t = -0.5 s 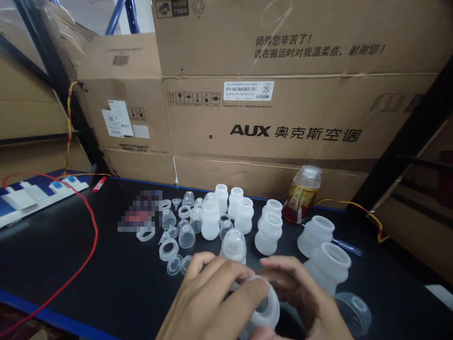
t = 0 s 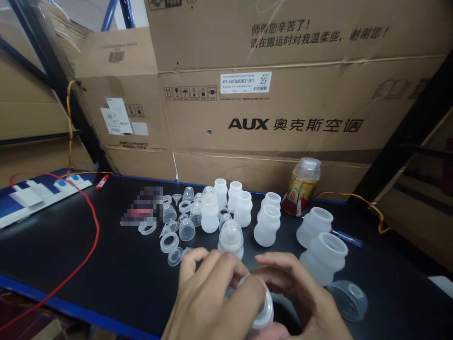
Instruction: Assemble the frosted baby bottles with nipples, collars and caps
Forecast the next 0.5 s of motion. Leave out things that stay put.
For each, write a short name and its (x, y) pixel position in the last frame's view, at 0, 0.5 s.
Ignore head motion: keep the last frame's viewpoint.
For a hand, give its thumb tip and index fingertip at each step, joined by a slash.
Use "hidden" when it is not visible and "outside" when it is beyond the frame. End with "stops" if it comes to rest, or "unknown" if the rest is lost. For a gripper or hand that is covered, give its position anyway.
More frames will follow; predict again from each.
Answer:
right hand: outside/(257, 266) (249, 338)/(256, 266)

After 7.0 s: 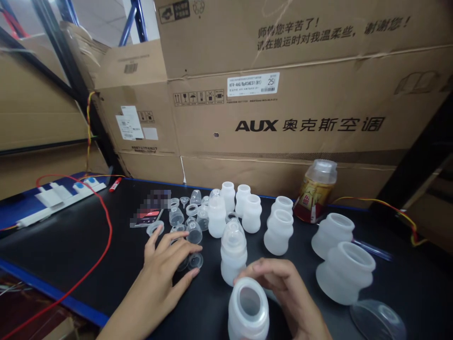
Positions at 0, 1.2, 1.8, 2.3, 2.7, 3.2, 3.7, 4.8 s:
frosted baby bottle: (248, 319) (250, 335) (250, 335) (252, 331) (252, 328) (248, 324) (246, 319) (248, 325)
clear silicone nipple: (182, 263) (251, 308) (249, 302) (250, 295) stops
left hand: (189, 264)/(200, 254) (241, 309)/(256, 286) (241, 302)/(252, 271) (229, 308)/(226, 275) (165, 275)/(162, 263) (174, 245)/(174, 228) (175, 250)/(176, 246) (175, 253)/(170, 253)
right hand: outside/(254, 275) outside/(251, 287) outside/(252, 284) outside/(259, 297) outside/(260, 294) stops

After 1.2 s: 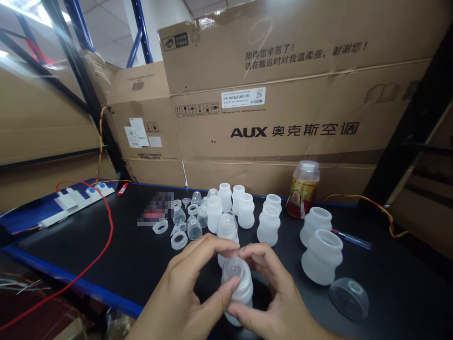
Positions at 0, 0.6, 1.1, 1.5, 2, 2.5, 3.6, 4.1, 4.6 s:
frosted baby bottle: (237, 300) (237, 300) (238, 294) (237, 292) (235, 290) (232, 285) (234, 289) stops
left hand: (228, 276)/(237, 255) (229, 272)/(236, 246) (220, 278)/(217, 251) (170, 261)/(167, 251) (177, 239)/(177, 223) (178, 243)/(179, 240) (178, 245)/(174, 245) (179, 249)/(177, 248) (182, 233)/(184, 224)
right hand: (228, 307)/(238, 264) (229, 308)/(240, 262) (227, 313)/(244, 270) (228, 305)/(244, 268) (232, 306)/(245, 267) (234, 298)/(243, 266) (228, 308)/(242, 267) stops

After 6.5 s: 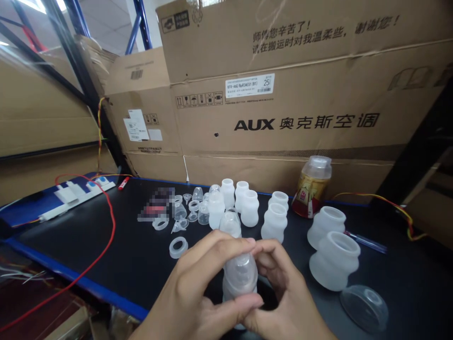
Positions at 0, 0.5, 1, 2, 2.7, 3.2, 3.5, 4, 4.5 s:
translucent screw collar: (240, 286) (241, 289) (243, 285) (235, 292) (238, 293) stops
clear silicone nipple: (241, 273) hidden hidden (236, 279) (239, 281) stops
left hand: (266, 304)/(259, 251) (248, 289)/(255, 254) (245, 294)/(255, 247) (252, 310)/(248, 263) (259, 332)/(258, 270) unknown
right hand: (232, 310)/(247, 263) (239, 316)/(250, 263) (242, 316)/(248, 267) (228, 319)/(247, 264) (229, 339)/(248, 261) (241, 313)/(249, 266) (241, 337)/(249, 267) (236, 322)/(249, 270) (235, 325)/(249, 269)

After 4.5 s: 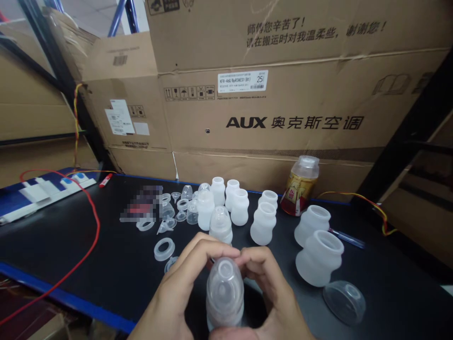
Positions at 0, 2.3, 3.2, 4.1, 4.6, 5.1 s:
frosted baby bottle: (224, 317) (221, 304) (223, 318) (222, 315) (223, 307) (223, 317)
translucent screw collar: (225, 302) (223, 294) (223, 303) (222, 301) (221, 292) (223, 293)
clear silicone nipple: (225, 288) (225, 279) (225, 287) (222, 285) (222, 279) (225, 278)
clear dome cap: (225, 282) (223, 277) (224, 283) (220, 283) (222, 275) (224, 273)
left hand: (251, 321)/(239, 265) (237, 313)/(236, 253) (253, 318)/(241, 249) (227, 315)/(234, 247) (259, 300)/(228, 261) (239, 304)/(235, 246)
right hand: (221, 333)/(236, 272) outside/(232, 254) (216, 323)/(236, 267) (208, 328)/(234, 266) (214, 318)/(235, 263) (212, 319)/(236, 267)

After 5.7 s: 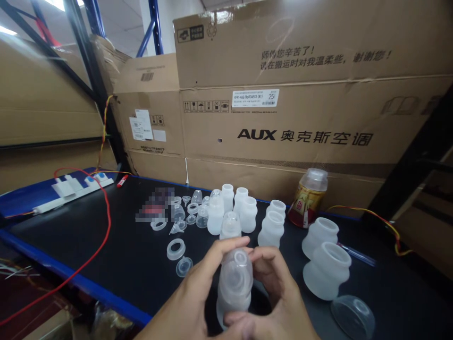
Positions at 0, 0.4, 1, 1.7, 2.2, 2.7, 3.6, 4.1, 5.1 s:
frosted baby bottle: (232, 310) (235, 305) (240, 289) (243, 258) (245, 247) stops
translucent screw collar: (234, 293) (235, 289) (214, 256) (210, 281) (209, 290) (236, 295) (240, 285) stops
clear silicone nipple: (236, 280) (235, 278) (202, 253) (200, 282) (200, 289) (211, 288) (229, 287) (228, 286) (222, 287)
clear dome cap: (236, 273) (234, 272) (193, 249) (193, 285) (194, 292) (226, 296) (223, 290) (220, 287) (205, 269)
left hand: (252, 317)/(242, 243) (256, 291)/(249, 260) (223, 266)/(202, 227) (216, 291)/(203, 279) (226, 320)/(204, 281) (247, 312)/(240, 283) (242, 306)/(235, 278) (229, 300)/(234, 265) (206, 283)/(212, 256)
right hand: (231, 319)/(249, 271) (232, 313)/(248, 272) (240, 297)/(253, 264) (260, 271)/(254, 251) unknown

